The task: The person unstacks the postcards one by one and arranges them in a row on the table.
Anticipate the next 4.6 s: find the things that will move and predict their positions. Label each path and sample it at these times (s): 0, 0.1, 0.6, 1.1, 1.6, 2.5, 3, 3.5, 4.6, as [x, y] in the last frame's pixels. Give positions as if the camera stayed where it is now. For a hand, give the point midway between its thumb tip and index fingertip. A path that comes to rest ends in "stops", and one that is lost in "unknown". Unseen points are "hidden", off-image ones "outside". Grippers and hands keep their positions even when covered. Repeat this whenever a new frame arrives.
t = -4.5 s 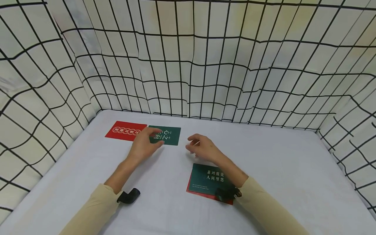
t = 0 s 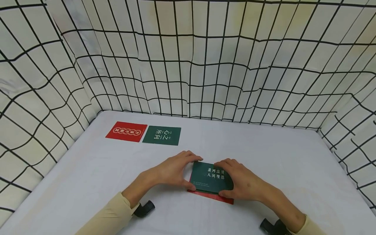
green postcard with two lines of white text: [213, 178] [212, 178] [212, 172] [212, 166] [210, 159] [208, 145] [207, 143] [206, 139] [200, 137]
left hand: [192, 173] [192, 173] [193, 168] [192, 163] [189, 158] [187, 145] [186, 142] [182, 139] [178, 141]
right hand: [209, 179] [209, 177] [209, 171] [209, 168] [212, 161] [217, 147] [216, 146] [215, 144] [209, 142]

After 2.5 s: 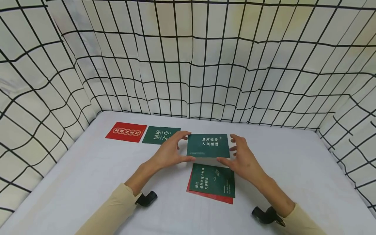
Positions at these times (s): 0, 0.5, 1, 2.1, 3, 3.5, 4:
green postcard with two lines of white text: [208, 146] [207, 144] [205, 140] [200, 137] [198, 138] stops
left hand: [186, 146] [185, 143] [182, 139] [178, 141] stops
right hand: [217, 147] [216, 147] [215, 144] [209, 142] [206, 144] stops

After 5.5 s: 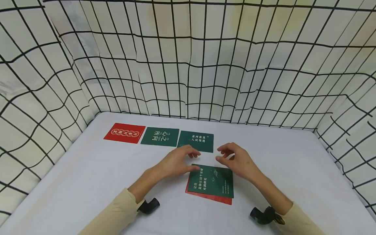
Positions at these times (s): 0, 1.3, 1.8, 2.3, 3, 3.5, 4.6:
green postcard with three lines of text and a small drawing: [211, 181] [211, 181] [211, 181] [211, 181] [211, 181] [212, 178] [216, 160]
left hand: [192, 162] [193, 178] [193, 178] [194, 178] [194, 177] [195, 174] [197, 159]
right hand: [210, 154] [210, 180] [209, 184] [210, 183] [209, 184] [210, 182] [220, 159]

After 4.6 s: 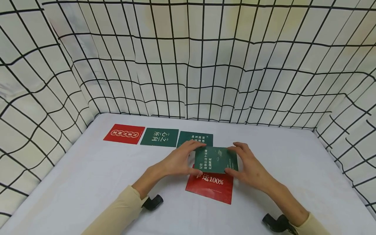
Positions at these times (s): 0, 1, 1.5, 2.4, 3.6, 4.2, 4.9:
green postcard with three lines of text and a small drawing: [216, 160] [218, 150] [220, 147] [225, 146] [230, 143] stops
left hand: [197, 159] [199, 151] [200, 149] [202, 146] [207, 142] stops
right hand: [220, 159] [229, 147] [231, 145] [235, 144] [239, 146] [240, 147] [240, 149]

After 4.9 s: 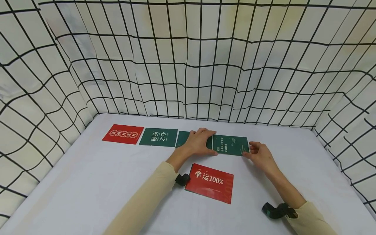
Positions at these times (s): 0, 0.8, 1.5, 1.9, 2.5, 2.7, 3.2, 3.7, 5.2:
left hand: [209, 142] [210, 144] [206, 152] [202, 157] [200, 165] [198, 168] [195, 173] [193, 178] [196, 176]
right hand: [239, 149] [232, 147] [222, 154] [217, 160] [213, 173] [211, 178] [208, 185] stops

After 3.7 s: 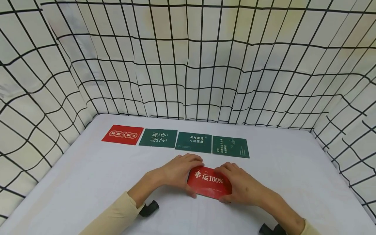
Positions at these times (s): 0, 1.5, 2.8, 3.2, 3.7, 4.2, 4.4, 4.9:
red postcard printed 幸运100%: [209, 183] [210, 180] [220, 161] [221, 159] [225, 155] [227, 152] [229, 150] [233, 148]
left hand: [193, 179] [195, 176] [202, 161] [203, 159] [206, 155] [208, 152] [209, 150] [210, 148]
right hand: [208, 186] [209, 184] [221, 163] [229, 153] [233, 150] [236, 148] [238, 146] [243, 144]

